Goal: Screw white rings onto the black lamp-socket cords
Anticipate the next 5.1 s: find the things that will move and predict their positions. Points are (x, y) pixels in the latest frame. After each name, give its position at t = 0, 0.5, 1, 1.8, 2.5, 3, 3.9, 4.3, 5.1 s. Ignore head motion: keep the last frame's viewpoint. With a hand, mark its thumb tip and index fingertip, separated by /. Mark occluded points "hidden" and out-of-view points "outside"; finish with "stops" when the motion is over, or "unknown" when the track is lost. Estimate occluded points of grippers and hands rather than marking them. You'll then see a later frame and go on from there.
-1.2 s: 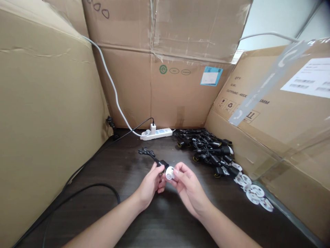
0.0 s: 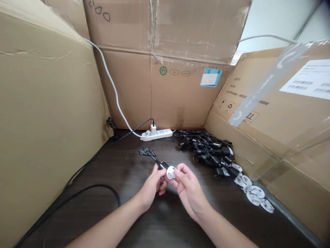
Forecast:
black lamp socket with cord: (164, 167) (164, 166) (161, 165) (162, 164) (166, 165) (168, 167) (164, 171) (163, 173) (164, 174)
white ring: (171, 172) (170, 173) (166, 177) (168, 174) (172, 173) (172, 172) (169, 173) (166, 175) (165, 179)
left hand: (167, 168)/(164, 172) (166, 168)/(163, 172) (163, 165)/(161, 169) (164, 165)/(162, 170) (169, 167)/(167, 170) (169, 169)/(168, 173) (168, 171)/(170, 170) (167, 166)/(170, 171) (169, 169)/(168, 179)
right hand: (177, 169)/(179, 174) (175, 170)/(179, 175) (168, 174)/(168, 174) (167, 178)/(165, 171) (169, 174)/(174, 175) (170, 172)/(174, 175) (169, 174)/(170, 176) (168, 175)/(171, 178) (167, 174)/(172, 180)

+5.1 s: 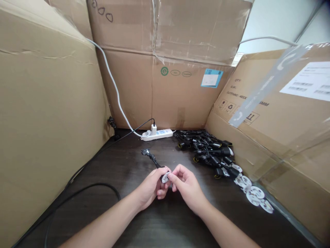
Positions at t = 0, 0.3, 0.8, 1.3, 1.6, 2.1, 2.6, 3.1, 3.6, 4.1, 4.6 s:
black lamp socket with cord: (164, 174) (164, 174) (166, 173) (168, 174) (172, 168) (175, 168) (174, 173) (177, 174) (179, 170) (173, 170) (173, 169)
white ring: (166, 178) (166, 178) (168, 177) (170, 174) (171, 172) (173, 171) (172, 175) (175, 178) (174, 173) (167, 169) (168, 169)
left hand: (169, 168)/(169, 178) (169, 168)/(168, 179) (168, 164)/(169, 176) (169, 166)/(169, 175) (172, 174)/(173, 171) (172, 173)/(170, 178) (170, 174)/(171, 177) (172, 177)/(172, 181) (175, 170)/(174, 174) (168, 164)/(168, 172) (170, 166)/(170, 174)
right hand: (167, 173)/(173, 179) (168, 173)/(173, 180) (169, 171)/(174, 177) (166, 181)/(165, 165) (170, 173)/(169, 164) (171, 175)/(172, 165) (168, 180)/(169, 174) (171, 179)/(171, 174) (175, 177)/(172, 164) (169, 175)/(168, 165) (168, 174)/(167, 165)

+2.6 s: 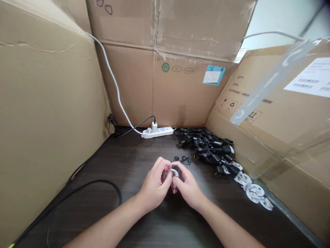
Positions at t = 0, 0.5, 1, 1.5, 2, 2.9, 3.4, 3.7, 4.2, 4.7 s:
white ring: (173, 172) (176, 175) (175, 170) (168, 167) stops
left hand: (171, 171)/(172, 175) (173, 175)/(173, 178) (176, 168)/(175, 171) (169, 162)/(169, 169) (171, 163)/(170, 171) (172, 163)/(169, 170) (169, 163)/(168, 169) (172, 163)/(170, 168) (177, 169)/(173, 169) (175, 167)/(172, 169)
right hand: (169, 177)/(169, 171) (171, 177)/(171, 172) (176, 174)/(173, 161) (169, 172)/(168, 163) (168, 172)/(168, 163) (169, 170)/(168, 163) (173, 169)/(169, 160) stops

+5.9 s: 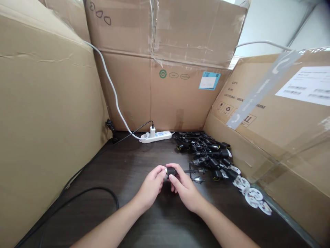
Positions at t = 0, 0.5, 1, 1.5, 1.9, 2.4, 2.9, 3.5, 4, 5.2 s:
black lamp socket with cord: (171, 173) (172, 173) (173, 171) (170, 156) (170, 159) (170, 160) (170, 160) (171, 159) stops
white ring: (166, 173) (167, 173) (169, 171) (165, 156) (165, 159) (165, 159) (166, 159) (167, 158) (167, 158) (169, 161)
left hand: (169, 169)/(168, 175) (171, 170)/(168, 175) (171, 166)/(170, 172) (170, 153)/(167, 159) (167, 158)/(168, 162) (170, 159)/(167, 164) (171, 158)/(168, 162) (171, 156)/(169, 161) (168, 158)/(167, 160) (172, 163)/(170, 165)
right hand: (170, 176)/(166, 168) (170, 175)/(166, 168) (171, 171)/(168, 166) (168, 157)/(167, 152) (168, 160)/(166, 156) (167, 162)/(165, 156) (168, 162)/(165, 156) (170, 159)/(167, 155) (169, 160)/(167, 154) (171, 158)/(167, 158)

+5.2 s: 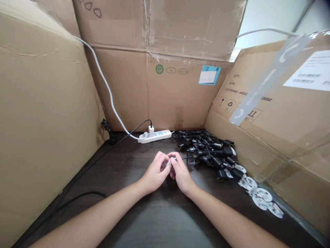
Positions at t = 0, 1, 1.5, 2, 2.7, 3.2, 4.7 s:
right hand: (171, 158)/(167, 158) (170, 159)/(168, 155) (169, 160)/(166, 157) (172, 163)/(171, 156) (169, 167)/(170, 158) unknown

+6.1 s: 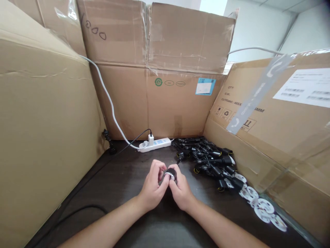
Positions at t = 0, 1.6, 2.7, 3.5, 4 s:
black lamp socket with cord: (171, 174) (164, 171) stops
left hand: (166, 174)/(167, 173) (170, 175)/(169, 171) (173, 177)/(169, 169) (170, 178)/(169, 168) (170, 178)/(168, 168)
right hand: (169, 178)/(167, 174) (171, 173)/(172, 179) (171, 173)/(173, 176) (171, 175)/(170, 171) (171, 175)/(169, 170)

